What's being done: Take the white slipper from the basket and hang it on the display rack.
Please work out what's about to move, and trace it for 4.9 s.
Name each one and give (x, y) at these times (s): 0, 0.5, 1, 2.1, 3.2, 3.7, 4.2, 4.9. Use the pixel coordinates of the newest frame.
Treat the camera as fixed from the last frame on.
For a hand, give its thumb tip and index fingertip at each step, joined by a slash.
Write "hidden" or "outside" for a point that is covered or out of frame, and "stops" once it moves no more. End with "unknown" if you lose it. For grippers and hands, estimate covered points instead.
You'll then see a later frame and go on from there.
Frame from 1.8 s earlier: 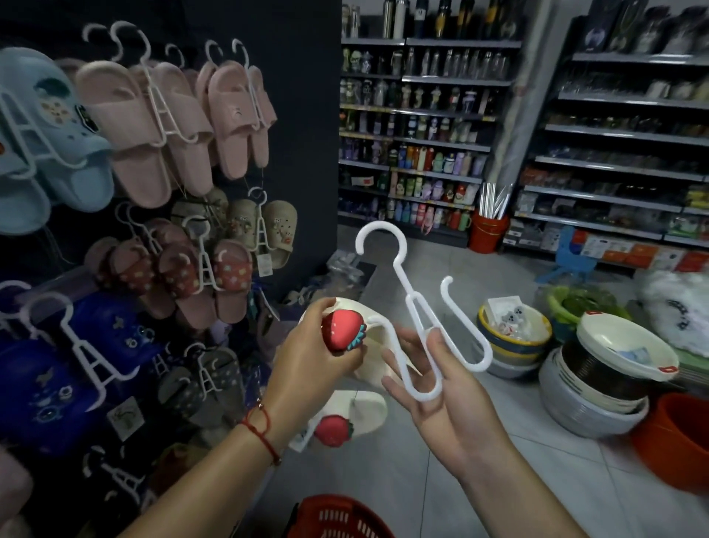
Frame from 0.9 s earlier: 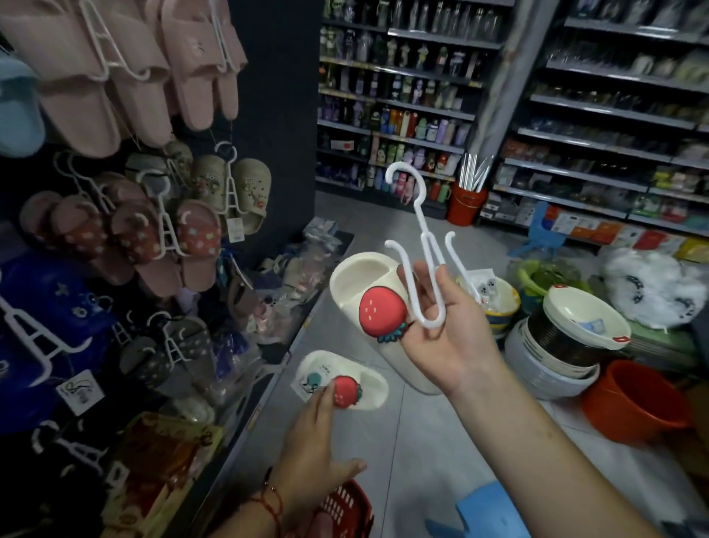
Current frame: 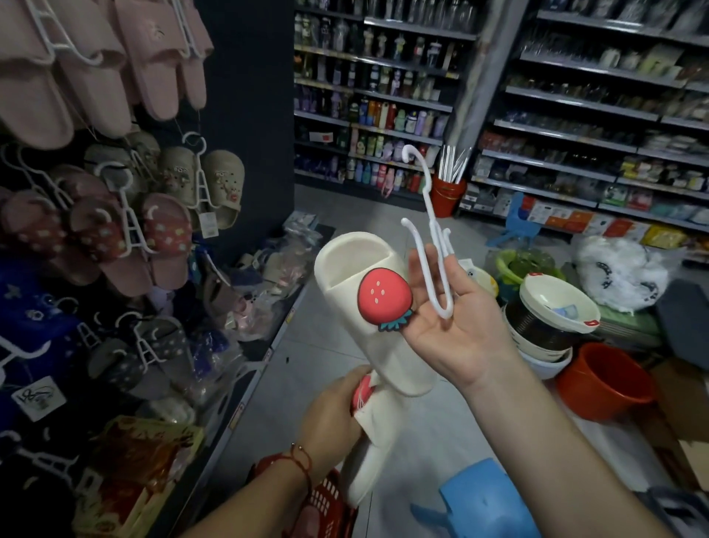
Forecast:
white strawberry slipper: (374, 311) (412, 370) (379, 428) (435, 414) (465, 350) (445, 305) (412, 343) (475, 365)
white strawberry slipper: (371, 435) (322, 398) (325, 399) (360, 397) (367, 360) (362, 373) (320, 358) (403, 338)
white plastic slipper hanger: (434, 235) (437, 323) (371, 355) (418, 326) (420, 306) (418, 330) (362, 304) (453, 307)
left hand: (375, 400)/(375, 374) (307, 372)/(304, 345) (308, 355)/(296, 335) (361, 382)/(338, 330) (366, 342)/(393, 339) (374, 370)/(390, 365) (332, 347)/(347, 340) (422, 357)/(426, 343)
right hand: (445, 252)/(429, 251) (444, 340)/(421, 340) (373, 377)/(359, 378) (466, 340)/(414, 356) (492, 338)/(531, 301) (475, 276)/(498, 271) (439, 311)/(456, 291) (497, 297)/(483, 282)

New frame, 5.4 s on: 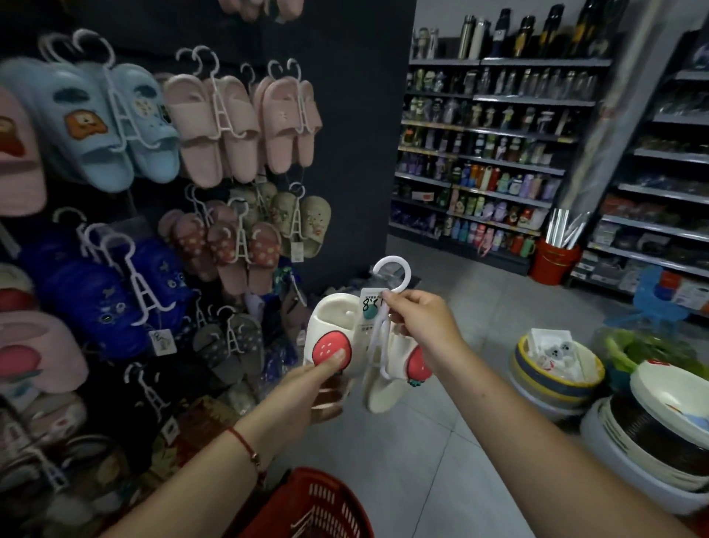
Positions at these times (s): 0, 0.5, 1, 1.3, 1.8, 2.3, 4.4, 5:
white strawberry slipper: (399, 363) (343, 326) (265, 332) (218, 364) (96, 394) (30, 407) (47, 353) (49, 347)
white strawberry slipper: (333, 342) (287, 312) (208, 340) (153, 388) outside outside outside outside
white plastic slipper hanger: (383, 322) (326, 285) (241, 288) (178, 322) (27, 351) outside (7, 331) outside
left hand: (347, 352)/(347, 369) (283, 323)/(246, 264) (218, 341)/(171, 278) (163, 371)/(96, 323) outside outside outside (160, 513)/(167, 453)
right hand: (382, 292)/(381, 305) (323, 260)/(319, 267) (229, 262)/(225, 272) (161, 291)/(157, 301) outside outside outside/(4, 340) (226, 484)/(248, 458)

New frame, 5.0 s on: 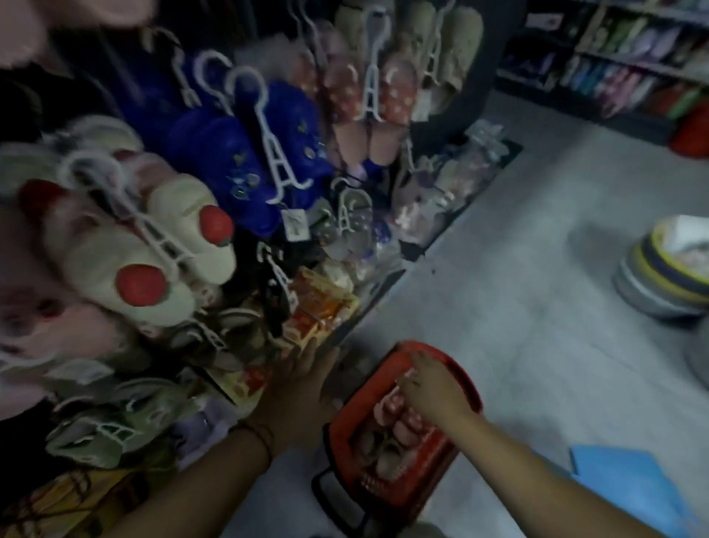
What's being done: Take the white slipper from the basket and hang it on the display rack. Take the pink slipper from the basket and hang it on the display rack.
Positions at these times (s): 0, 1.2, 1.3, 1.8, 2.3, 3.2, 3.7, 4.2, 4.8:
pink slipper with patterned strap: (390, 407) (390, 407) (396, 407) (393, 416) (409, 405) (616, 278) (642, 199) (656, 238) (628, 268)
pink slipper with patterned strap: (411, 425) (411, 425) (412, 423) (411, 439) (422, 435) (508, 332) (593, 346) (566, 369) (475, 339)
white plastic slipper hanger: hidden (403, 377) (403, 377) (401, 382) (423, 358) (639, 196) (660, 122) outside (703, 207)
left hand: (345, 400)/(334, 343) (401, 411)/(405, 391) (402, 411)/(405, 391) (395, 418)/(397, 404) (409, 398)/(420, 376) (542, 262)/(572, 249) (595, 261)/(623, 204) (601, 227)/(707, 162) (598, 238)/outside
right hand: (398, 377)/(409, 351) (416, 409)/(423, 408) (413, 412)/(426, 404) (410, 420)/(410, 423) (426, 399)/(431, 393) (569, 293)/(597, 260) (635, 342)/(682, 303) (604, 337)/(615, 334) outside

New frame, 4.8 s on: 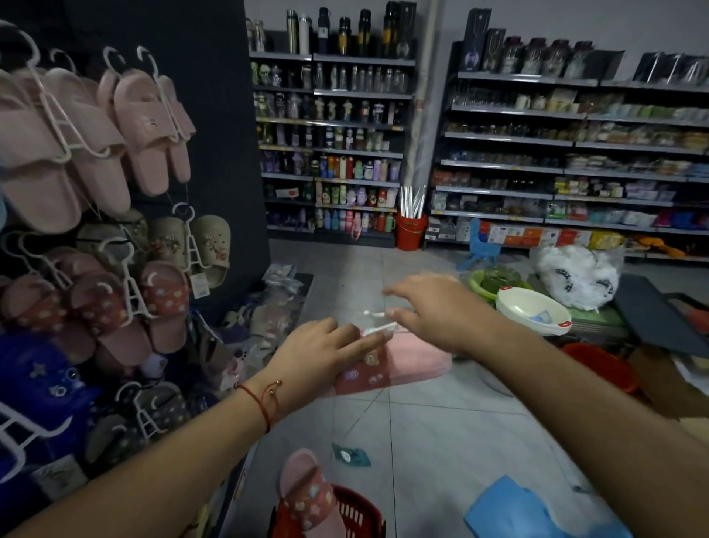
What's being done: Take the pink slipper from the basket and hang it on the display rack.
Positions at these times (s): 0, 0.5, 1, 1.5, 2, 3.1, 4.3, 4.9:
pink slipper with patterned strap: (388, 362) (366, 344) (362, 343) (361, 342) (346, 311) (352, 332) (440, 315) (426, 409)
pink slipper with patterned strap: (310, 494) (328, 479) (338, 471) (311, 469) (325, 460) (347, 468) (350, 444) (362, 386)
white plastic slipper hanger: (380, 326) (381, 320) (376, 319) (369, 298) (393, 294) (351, 274) (463, 243) (420, 356)
left hand: (344, 366)/(379, 322) (327, 327)/(306, 264) (330, 324)/(320, 326) (338, 309)/(329, 313) (310, 301)/(308, 280) (339, 330)/(338, 317) (361, 413)/(362, 418) (350, 356)/(358, 356)
right hand: (387, 310)/(383, 291) (402, 285)/(408, 301) (407, 279)/(410, 299) (413, 277)/(396, 290) (428, 285)/(411, 303) (361, 285)/(343, 299) (473, 258)/(451, 259) (436, 366)/(424, 374)

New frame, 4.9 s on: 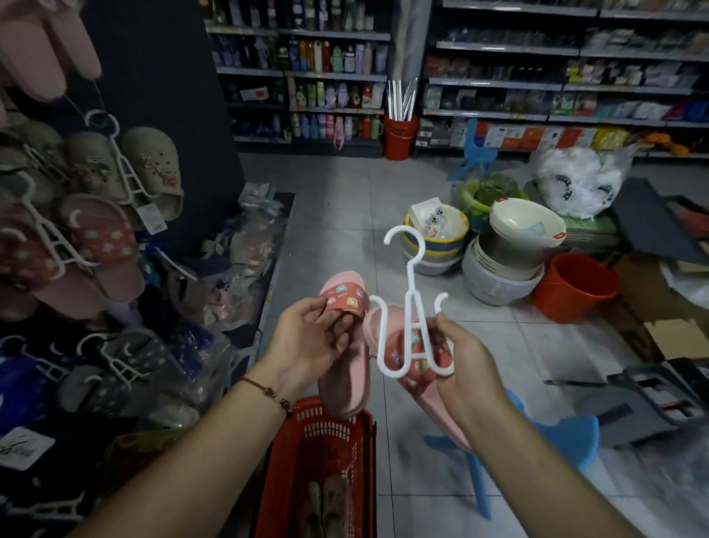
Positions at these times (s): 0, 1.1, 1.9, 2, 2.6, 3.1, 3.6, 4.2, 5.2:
pink slipper with patterned strap: (419, 366) (426, 335) (411, 322) (403, 319) (422, 335) (382, 337) (371, 370) (388, 399) (273, 423)
pink slipper with patterned strap: (345, 338) (379, 348) (351, 344) (345, 344) (333, 371) (314, 375) (300, 353) (320, 362) (212, 468)
white plastic slipper hanger: (412, 305) (419, 301) (390, 294) (380, 294) (382, 340) (349, 332) (340, 312) (368, 335) (234, 395)
left hand: (329, 304)/(338, 305) (363, 330)/(383, 327) (369, 337)/(380, 350) (369, 334)/(378, 344) (347, 373)/(352, 365) (334, 369)/(338, 368) (312, 344)/(320, 338) (335, 369)/(341, 354) (213, 435)/(132, 376)
right hand: (431, 316)/(417, 328) (436, 313)/(419, 310) (412, 302)/(393, 306) (405, 294)/(389, 302) (432, 321)/(445, 297) (393, 320)/(404, 292) (379, 344)/(381, 321) (372, 299)/(365, 318) (197, 364)/(228, 382)

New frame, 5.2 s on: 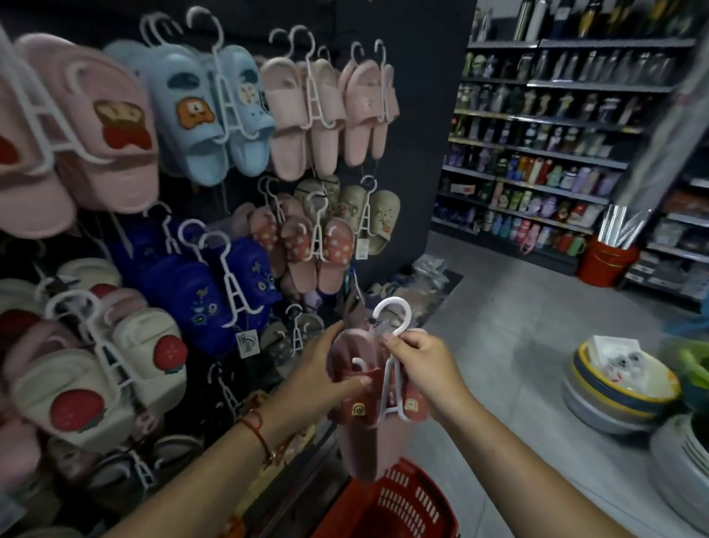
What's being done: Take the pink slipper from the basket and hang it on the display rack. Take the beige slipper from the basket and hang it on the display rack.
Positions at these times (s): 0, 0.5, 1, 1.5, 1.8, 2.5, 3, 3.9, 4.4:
pink slipper with patterned strap: (407, 399) (374, 349) (448, 323) (439, 304) (408, 278) (359, 244) (345, 248) stops
pink slipper with patterned strap: (358, 402) (334, 373) (424, 347) (411, 321) (382, 289) (348, 253) (327, 253) (319, 251) (324, 260)
white plastic slipper hanger: (391, 364) (367, 322) (435, 301) (425, 273) (395, 242) (343, 219) (333, 224) (333, 220) (338, 230)
left hand: (371, 378)/(343, 319) (335, 341)/(319, 322) (429, 345)/(384, 295) (416, 307)/(369, 263) (388, 276)/(346, 233) (355, 242)/(315, 219) (334, 243)/(297, 224) (329, 263)/(304, 238) (366, 377)/(342, 358)
right hand: (382, 329)/(390, 355) (356, 300)/(373, 326) (420, 290)/(437, 309) (408, 255)/(425, 274) (380, 228)/(403, 243) (332, 212)/(347, 221) (318, 212)/(318, 221) (342, 240)/(334, 237) (392, 364)/(385, 347)

